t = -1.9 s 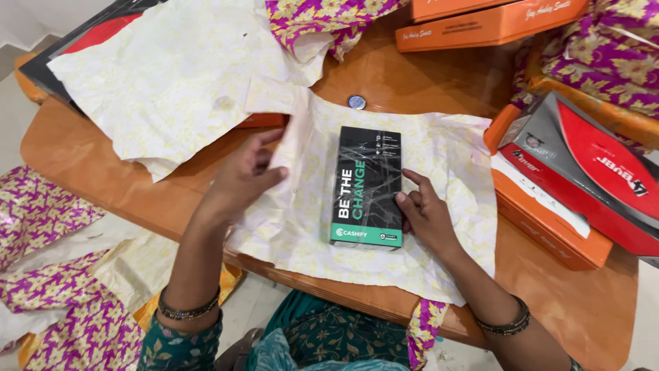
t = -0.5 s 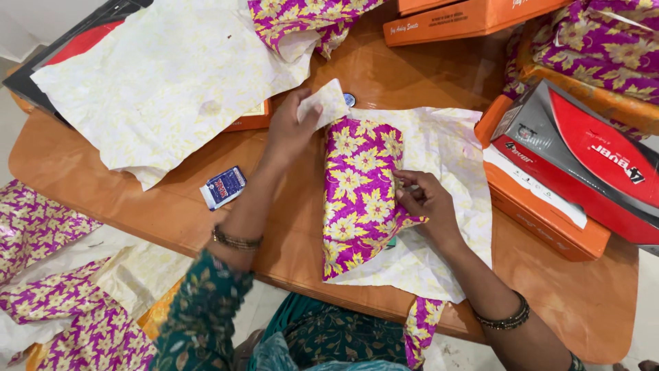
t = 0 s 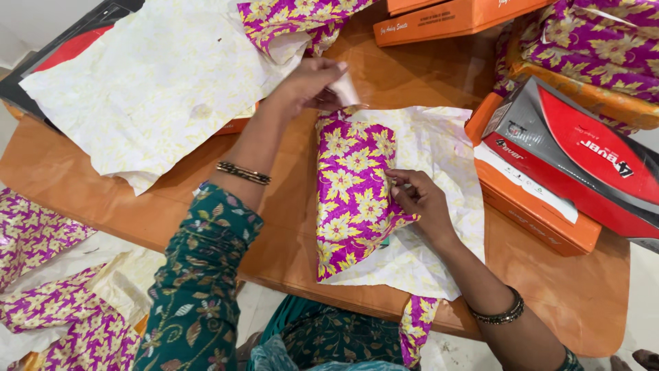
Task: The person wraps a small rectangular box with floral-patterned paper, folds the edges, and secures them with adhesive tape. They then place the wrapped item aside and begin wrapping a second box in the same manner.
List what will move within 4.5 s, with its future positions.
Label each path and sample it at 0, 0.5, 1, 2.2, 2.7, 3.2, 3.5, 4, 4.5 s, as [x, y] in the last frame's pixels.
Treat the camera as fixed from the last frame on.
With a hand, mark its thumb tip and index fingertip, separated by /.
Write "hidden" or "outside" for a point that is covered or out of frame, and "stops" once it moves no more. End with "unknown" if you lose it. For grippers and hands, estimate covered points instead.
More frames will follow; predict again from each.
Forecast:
magenta floral wrapping paper sheet: [373, 196] [372, 192] [378, 200] [376, 198] [365, 205] [349, 181] [353, 193] [355, 210] [356, 174]
left hand: [341, 68]/[338, 71] [350, 108]/[348, 92] [379, 166]/[366, 125] [377, 169]/[364, 127] [359, 177]/[351, 142] [383, 234]/[383, 205] [388, 293]/[397, 265] [380, 319]/[388, 307] [362, 232]/[368, 219]
right hand: [393, 191]/[390, 174] [393, 192]/[389, 175] [428, 178]/[424, 160] [408, 149]/[404, 129] [348, 169]/[352, 133] [366, 153]/[369, 123] [360, 157]/[365, 128] [332, 179]/[337, 145] [318, 205]/[322, 193]

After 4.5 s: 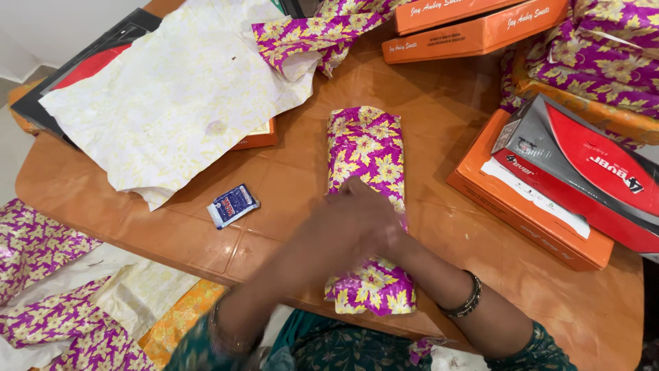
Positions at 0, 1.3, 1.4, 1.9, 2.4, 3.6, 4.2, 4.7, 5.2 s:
magenta floral wrapping paper sheet: [371, 185] [370, 210] [370, 211] [367, 215] [369, 215] [370, 216] [372, 217] [370, 220] [369, 223]
left hand: [377, 243]/[384, 231] [328, 115]/[315, 94] [323, 113]/[311, 113] [338, 129]/[326, 130] [342, 114]/[339, 116] [351, 140]/[347, 138] [351, 142]/[348, 142] [353, 139]/[348, 143] [357, 142]/[352, 119]
right hand: [333, 215]/[336, 203] [361, 145]/[364, 141] [360, 145]/[363, 140] [356, 148]/[357, 133] [354, 151]/[355, 138] [358, 146]/[354, 134] [387, 134]/[395, 133] [383, 138]/[383, 145] [380, 137]/[375, 133]

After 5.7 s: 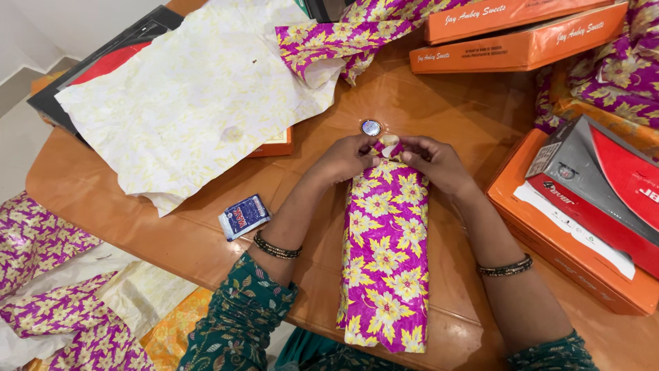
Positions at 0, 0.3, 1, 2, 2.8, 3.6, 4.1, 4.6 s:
magenta floral wrapping paper sheet: [386, 245] [388, 245] [385, 272] [390, 244] [384, 238] [383, 238] [380, 239] [386, 238]
small blue and white packet: [244, 217] [244, 217] [314, 215] [460, 165] [396, 166] [370, 161] [378, 150] [362, 148]
left hand: [379, 161]/[380, 145] [352, 131]/[343, 117] [323, 214]/[309, 209] [371, 211]/[356, 211] [355, 203]/[349, 206] [354, 206]/[344, 193] [353, 236]/[355, 209] [354, 247]/[354, 221]
right hand: [403, 156]/[397, 141] [414, 151]/[424, 123] [352, 243]/[345, 186] [446, 173]/[458, 121] [395, 167]/[400, 145] [371, 164]/[365, 146] [382, 153]/[384, 153] [380, 155]/[371, 142]

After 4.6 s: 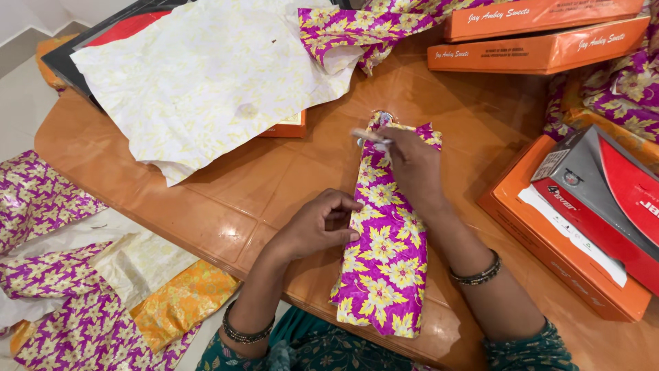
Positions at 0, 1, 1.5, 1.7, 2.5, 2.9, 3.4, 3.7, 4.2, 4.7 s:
magenta floral wrapping paper sheet: [388, 229] [384, 247] [390, 209] [388, 206] [389, 216] [392, 216] [389, 218] [388, 224] [387, 221] [388, 226]
small blue and white packet: [373, 138] [344, 214] [334, 237] [345, 224] [377, 290] [427, 284] [425, 259] [376, 149] [444, 179] [349, 169]
left hand: [357, 235]/[358, 210] [355, 241]/[358, 229] [346, 273]/[348, 258] [345, 271]/[347, 259] [347, 263]/[348, 226] [347, 265]/[357, 246] [354, 266]/[354, 250] stops
right hand: [390, 146]/[383, 133] [363, 212]/[352, 197] [357, 240]/[346, 220] [364, 236]/[353, 210] [406, 270]/[384, 268] [437, 267]/[423, 268] [444, 252]/[424, 250] [395, 147]/[389, 137] [459, 165]/[440, 165] [370, 172]/[372, 167]

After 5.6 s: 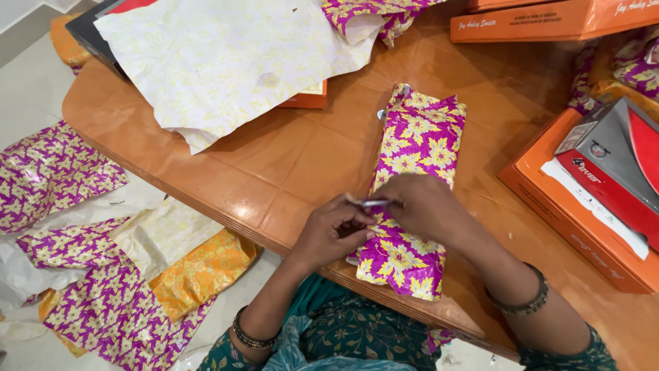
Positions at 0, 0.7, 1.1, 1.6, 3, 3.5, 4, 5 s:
magenta floral wrapping paper sheet: [412, 177] [410, 195] [416, 197] [413, 199] [412, 209] stops
small blue and white packet: [371, 204] [487, 187] [538, 195] stops
left hand: [371, 234]/[371, 223] [371, 234]/[367, 214] [382, 170]/[365, 171] [377, 123]/[367, 136] [403, 97]/[378, 115] [398, 101]/[384, 108] [393, 97]/[386, 106] [399, 110]/[393, 104]
right hand: [387, 208]/[374, 198] [504, 193]/[493, 181] [437, 168]/[434, 152] [421, 170]/[422, 146] [389, 168]/[393, 131] stops

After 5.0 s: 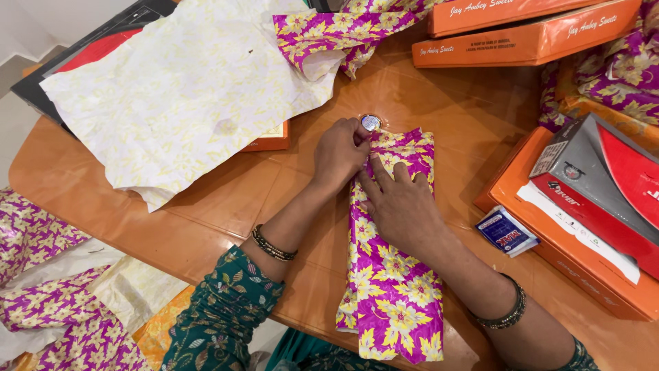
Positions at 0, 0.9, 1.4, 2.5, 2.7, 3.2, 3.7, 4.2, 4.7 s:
magenta floral wrapping paper sheet: [392, 247] [394, 245] [394, 244] [394, 246] [393, 246] [392, 242] [399, 239] [405, 237] [394, 242]
left hand: [368, 143]/[363, 137] [361, 126]/[349, 129] [358, 128]/[355, 123] [352, 112]/[353, 124] [349, 110]/[346, 113] [353, 127]/[343, 121] [357, 133]/[353, 127] [406, 192]/[393, 128] [370, 173]/[373, 156]
right hand: [366, 206]/[364, 170] [365, 205]/[364, 167] [365, 204]/[364, 166] [365, 206]/[365, 168] [366, 205]/[364, 168] [372, 194]/[366, 162] [403, 163]/[400, 152] [454, 149]/[449, 139] [392, 164]/[388, 153]

